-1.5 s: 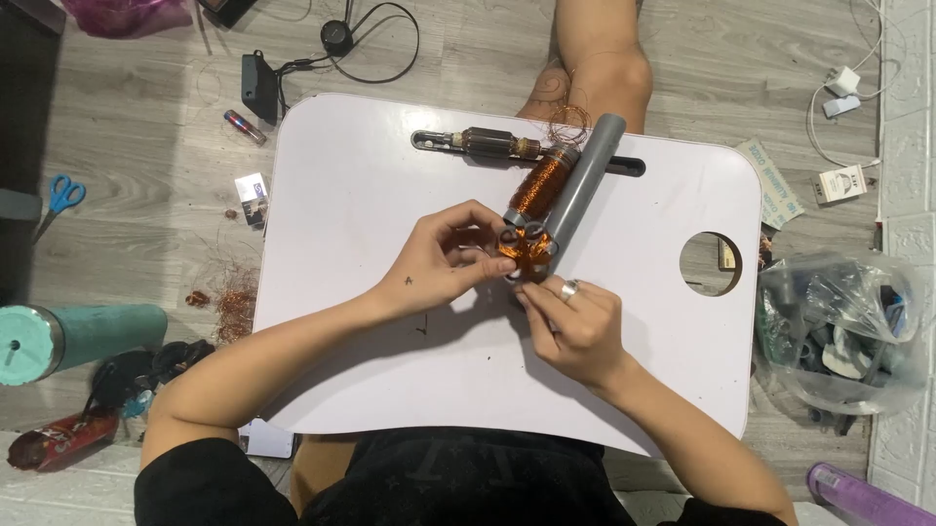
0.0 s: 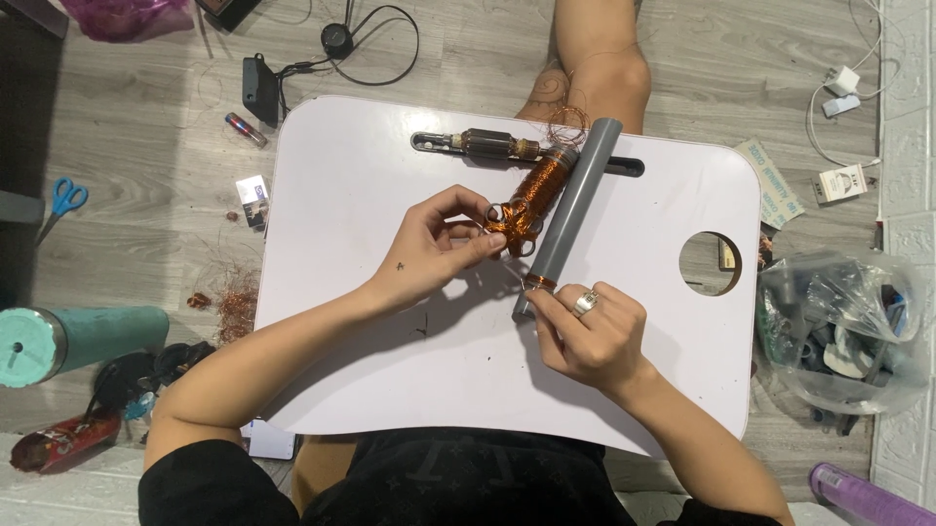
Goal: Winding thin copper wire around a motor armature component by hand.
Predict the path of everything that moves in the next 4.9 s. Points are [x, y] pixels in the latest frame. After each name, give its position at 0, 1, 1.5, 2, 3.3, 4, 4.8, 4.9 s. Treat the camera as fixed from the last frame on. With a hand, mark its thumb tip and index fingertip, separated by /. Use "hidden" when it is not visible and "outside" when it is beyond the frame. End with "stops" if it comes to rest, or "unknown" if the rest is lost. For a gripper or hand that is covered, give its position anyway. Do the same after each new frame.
star-shaped copper-wound armature: [512, 226] [511, 317] [525, 275] [517, 245] [506, 230] [522, 306] [524, 261] [521, 247]
left hand: [499, 239]/[495, 214] [501, 311]/[520, 300] [506, 291]/[505, 263] [509, 268]/[502, 244] [497, 241]/[497, 213] [514, 316]/[524, 292] [511, 278]/[507, 248] [511, 269]/[504, 238]
right hand: [540, 293]/[533, 294] [535, 296]/[526, 299] [529, 296]/[524, 313] [523, 297]/[517, 299] [546, 303]/[542, 302] [547, 282]/[543, 285] [526, 287]/[526, 305] [521, 292]/[515, 295]

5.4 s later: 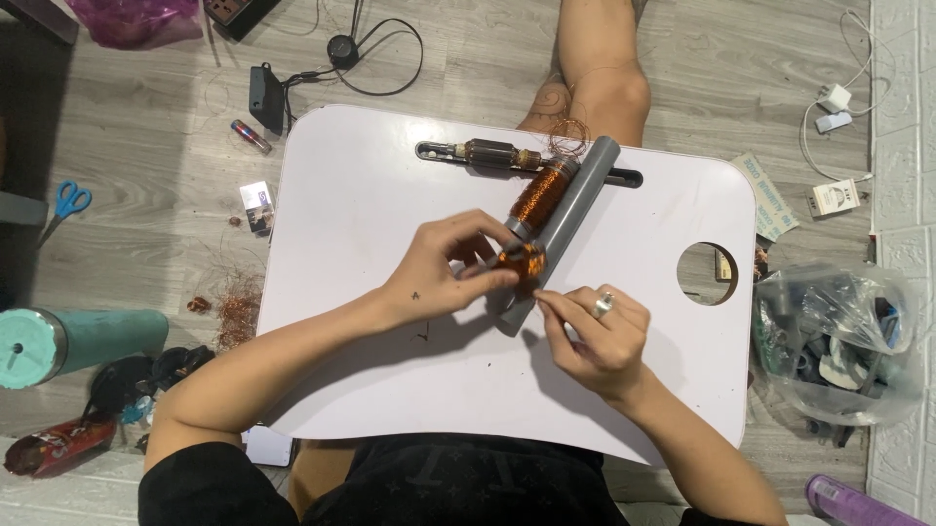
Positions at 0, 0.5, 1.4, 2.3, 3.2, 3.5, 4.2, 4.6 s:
star-shaped copper-wound armature: [519, 263] [524, 305] [507, 243] [524, 291] [519, 302] [525, 307] [512, 237] [523, 286]
left hand: [518, 276]/[513, 246] [527, 320]/[532, 287] [525, 272]/[497, 239] [521, 313]/[527, 274] [520, 323]/[522, 284] [517, 332]/[527, 292] [518, 269]/[495, 235] [529, 306]/[528, 268]
right hand: [546, 292]/[537, 294] [554, 285]/[545, 287] [532, 300]/[523, 293] [552, 280]/[541, 287] [552, 293]/[541, 297] [553, 279]/[545, 281] [519, 301]/[510, 303] [563, 288]/[549, 289]

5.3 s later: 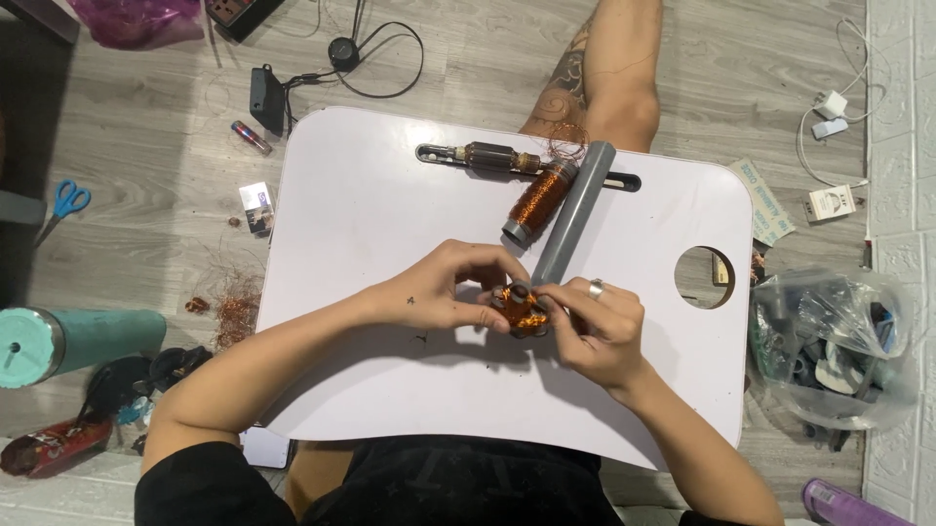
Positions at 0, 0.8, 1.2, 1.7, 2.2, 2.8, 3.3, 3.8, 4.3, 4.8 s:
star-shaped copper-wound armature: [521, 307] [514, 286] [506, 303] [510, 307] [526, 280] [519, 262] [509, 245] [510, 249] [510, 248] [518, 258]
long gray plastic pipe: [566, 232] [566, 232] [566, 232] [566, 232] [566, 232] [575, 220] [601, 263] [627, 273] [620, 277] [623, 265]
left hand: [514, 330]/[530, 289] [519, 306]/[520, 267] [506, 322]/[517, 289] [506, 328]/[516, 293] [526, 309]/[517, 267] [521, 291]/[513, 247] [508, 266]/[497, 226] [509, 271]/[501, 230] [509, 271]/[498, 232] [522, 280]/[513, 238]
right hand: [542, 293]/[536, 301] [547, 291]/[537, 293] [549, 294]/[535, 296] [539, 283]/[537, 286] [527, 294]/[518, 301] [512, 309]/[532, 284] [524, 294]/[535, 260] [553, 270]/[539, 274] [548, 283]/[540, 282] [535, 307]/[534, 312]

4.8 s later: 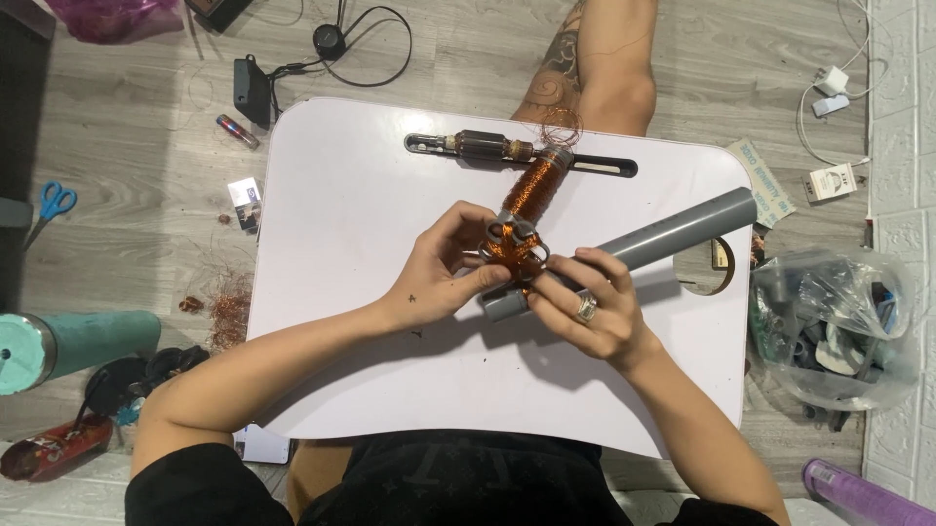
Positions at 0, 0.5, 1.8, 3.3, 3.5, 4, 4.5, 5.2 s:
star-shaped copper-wound armature: [513, 247] [511, 256] [493, 228] [529, 308] [528, 295] [507, 253] [524, 302] [508, 250]
long gray plastic pipe: [622, 253] [609, 255] [593, 284] [564, 227] stops
left hand: [517, 270]/[507, 226] [513, 278]/[505, 228] [491, 242]/[482, 202] [522, 325]/[538, 288] [524, 318]/[524, 274] [516, 274]/[498, 245] [516, 323]/[525, 289] [514, 276]/[502, 238]
right hand: [532, 296]/[530, 301] [531, 298]/[529, 300] [528, 280]/[527, 256] [554, 284]/[549, 284] [544, 286]/[540, 282] [534, 297]/[527, 297] [558, 273]/[553, 278] [520, 304]/[514, 306]

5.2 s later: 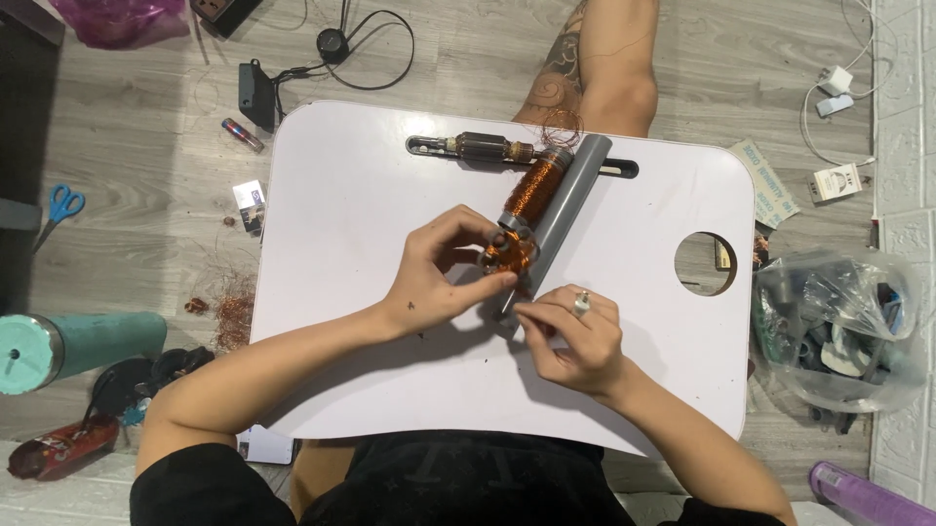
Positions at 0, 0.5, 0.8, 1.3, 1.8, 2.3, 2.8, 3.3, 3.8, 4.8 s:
star-shaped copper-wound armature: [509, 251] [516, 267] [520, 296] [521, 302] [523, 302] [522, 312] [526, 310] [517, 267] [495, 234] [526, 297]
left hand: [514, 277]/[503, 240] [519, 285]/[516, 252] [517, 317]/[529, 282] [516, 318]/[528, 284] [514, 320]/[528, 286] [513, 328]/[528, 299] [515, 329]/[531, 298] [517, 298]/[508, 256] [506, 261]/[488, 228] [517, 321]/[529, 279]
right hand: [520, 305]/[515, 308] [537, 301]/[527, 305] [551, 286]/[541, 294] [541, 283]/[537, 289] [553, 277]/[550, 286] [545, 279]/[539, 284] [545, 282]/[540, 284] [527, 300]/[525, 306] [510, 319]/[505, 319] [547, 283]/[541, 283]

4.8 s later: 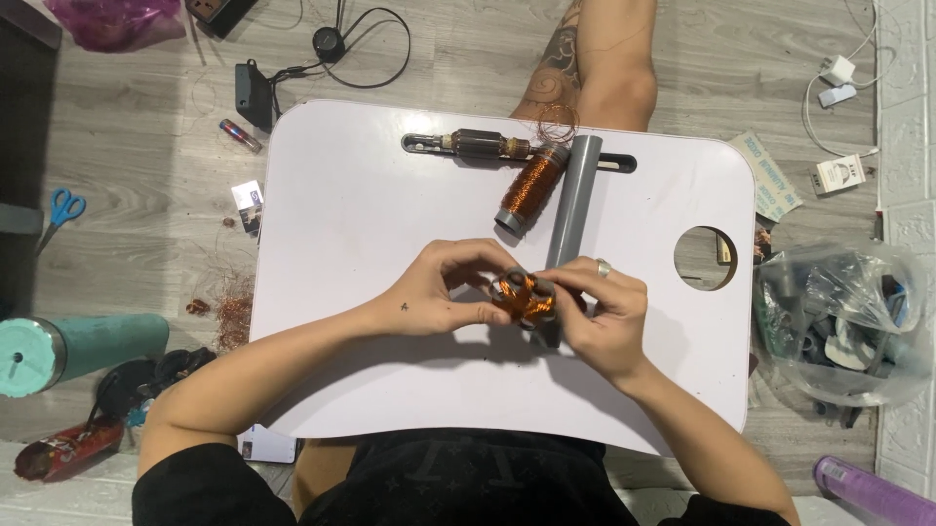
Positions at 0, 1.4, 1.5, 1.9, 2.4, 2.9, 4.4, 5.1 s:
star-shaped copper-wound armature: [522, 295] [515, 316] [517, 318] [492, 236] [511, 270] [524, 302] [511, 291] [517, 266]
left hand: [513, 319]/[525, 277] [501, 334]/[517, 303] [503, 336]/[519, 306] [500, 262]/[482, 230] [510, 291]/[505, 255] [514, 322]/[526, 282] [511, 320]/[515, 276] [519, 297]/[514, 246]
right hand: [544, 281]/[537, 280] [544, 277]/[538, 288] [539, 283]/[531, 292] [510, 305]/[507, 311] [539, 289]/[529, 298] [547, 271]/[539, 273] [537, 264]/[531, 269] [535, 279]/[529, 294]

